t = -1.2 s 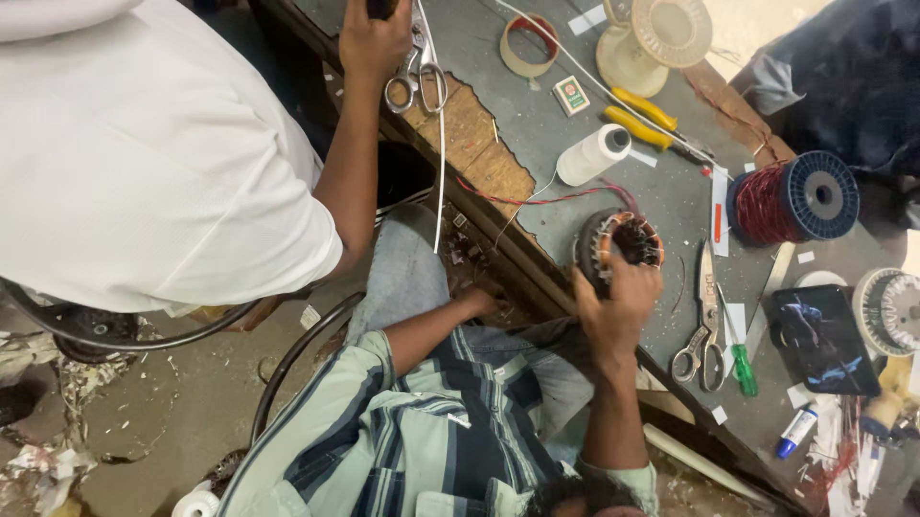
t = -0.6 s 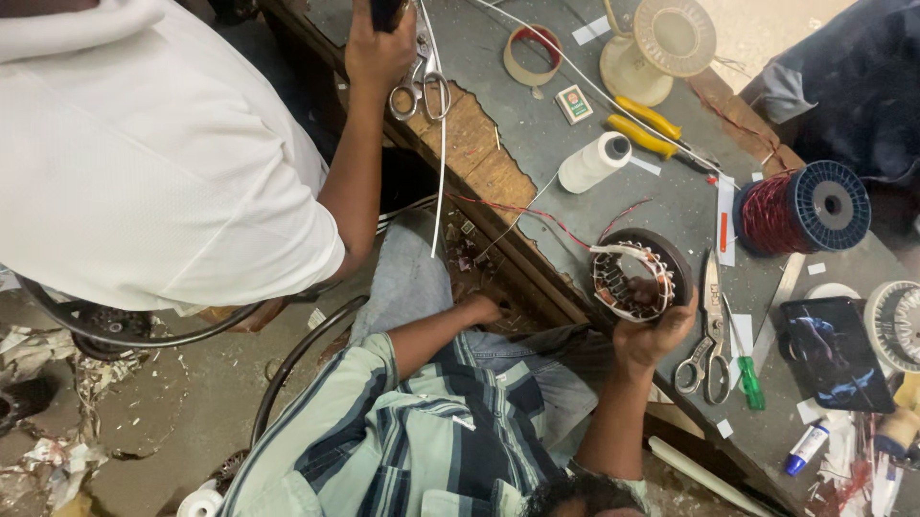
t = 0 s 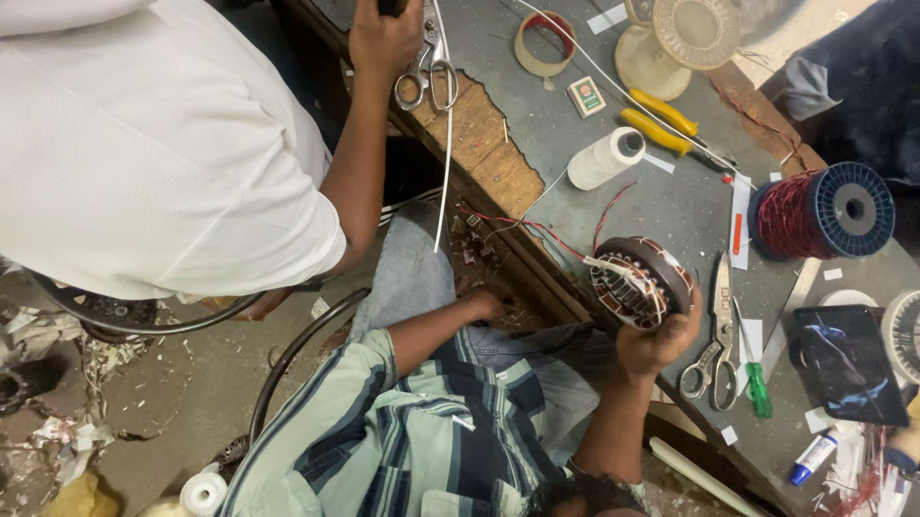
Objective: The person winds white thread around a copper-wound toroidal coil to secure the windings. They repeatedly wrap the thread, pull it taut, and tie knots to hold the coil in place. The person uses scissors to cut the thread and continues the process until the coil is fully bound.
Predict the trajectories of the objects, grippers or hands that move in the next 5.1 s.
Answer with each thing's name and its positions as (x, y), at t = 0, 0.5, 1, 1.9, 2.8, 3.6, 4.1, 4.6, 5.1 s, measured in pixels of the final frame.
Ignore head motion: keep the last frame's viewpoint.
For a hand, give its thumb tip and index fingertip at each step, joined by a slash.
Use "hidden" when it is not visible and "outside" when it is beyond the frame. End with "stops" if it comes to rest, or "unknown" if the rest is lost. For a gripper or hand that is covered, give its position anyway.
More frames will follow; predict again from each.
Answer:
copper-wound toroidal coil: (641, 283) (639, 282) (638, 284) (642, 282) (618, 270) (663, 278) (659, 275) (659, 267) (660, 279)
left hand: (525, 310)/(517, 295) (526, 315)/(519, 302) (525, 317)/(523, 304) (525, 314)/(521, 299) (524, 305)/(522, 302) (532, 305)/(529, 296) (534, 310)/(528, 300) (536, 314)/(525, 307) (542, 311)/(540, 294)
right hand: (685, 323)/(674, 270) (690, 333)/(695, 277) (642, 321)/(697, 285) (659, 330)/(714, 293) (618, 299)/(665, 277) (677, 321)/(717, 289) (673, 324)/(715, 288) (678, 322)/(723, 280) (671, 334)/(716, 295)

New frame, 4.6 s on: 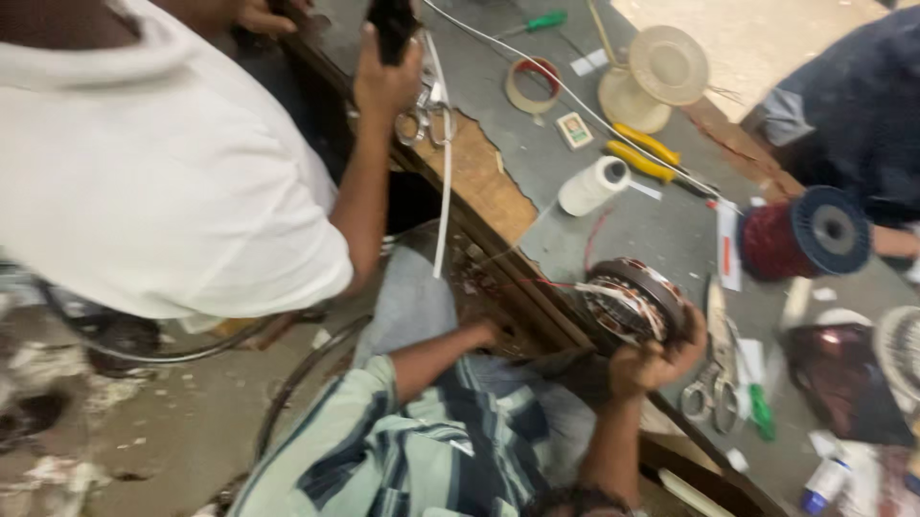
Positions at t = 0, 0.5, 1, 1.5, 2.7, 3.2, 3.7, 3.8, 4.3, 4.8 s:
copper-wound toroidal coil: (632, 302) (636, 314) (636, 314) (634, 314) (627, 306) (624, 301) (619, 320) (619, 320) (619, 320) (592, 330)
green-handled screwdriver: (536, 23) hidden hidden hidden (589, 52) (613, 187) (640, 345) (647, 380) (576, 429) (542, 422)
left hand: (527, 355)/(517, 349) (533, 351)/(531, 335) (517, 353)/(516, 341) (521, 353)/(520, 338) (556, 7)/(556, 5) unknown
right hand: (655, 354)/(695, 312) (651, 367)/(693, 326) (653, 361)/(688, 324) (648, 353)/(684, 321) (645, 348)/(680, 318) (644, 342)/(669, 314) (656, 367)/(692, 341) (647, 414)/(685, 382) (566, 431)/(575, 404) (535, 438)/(546, 412)

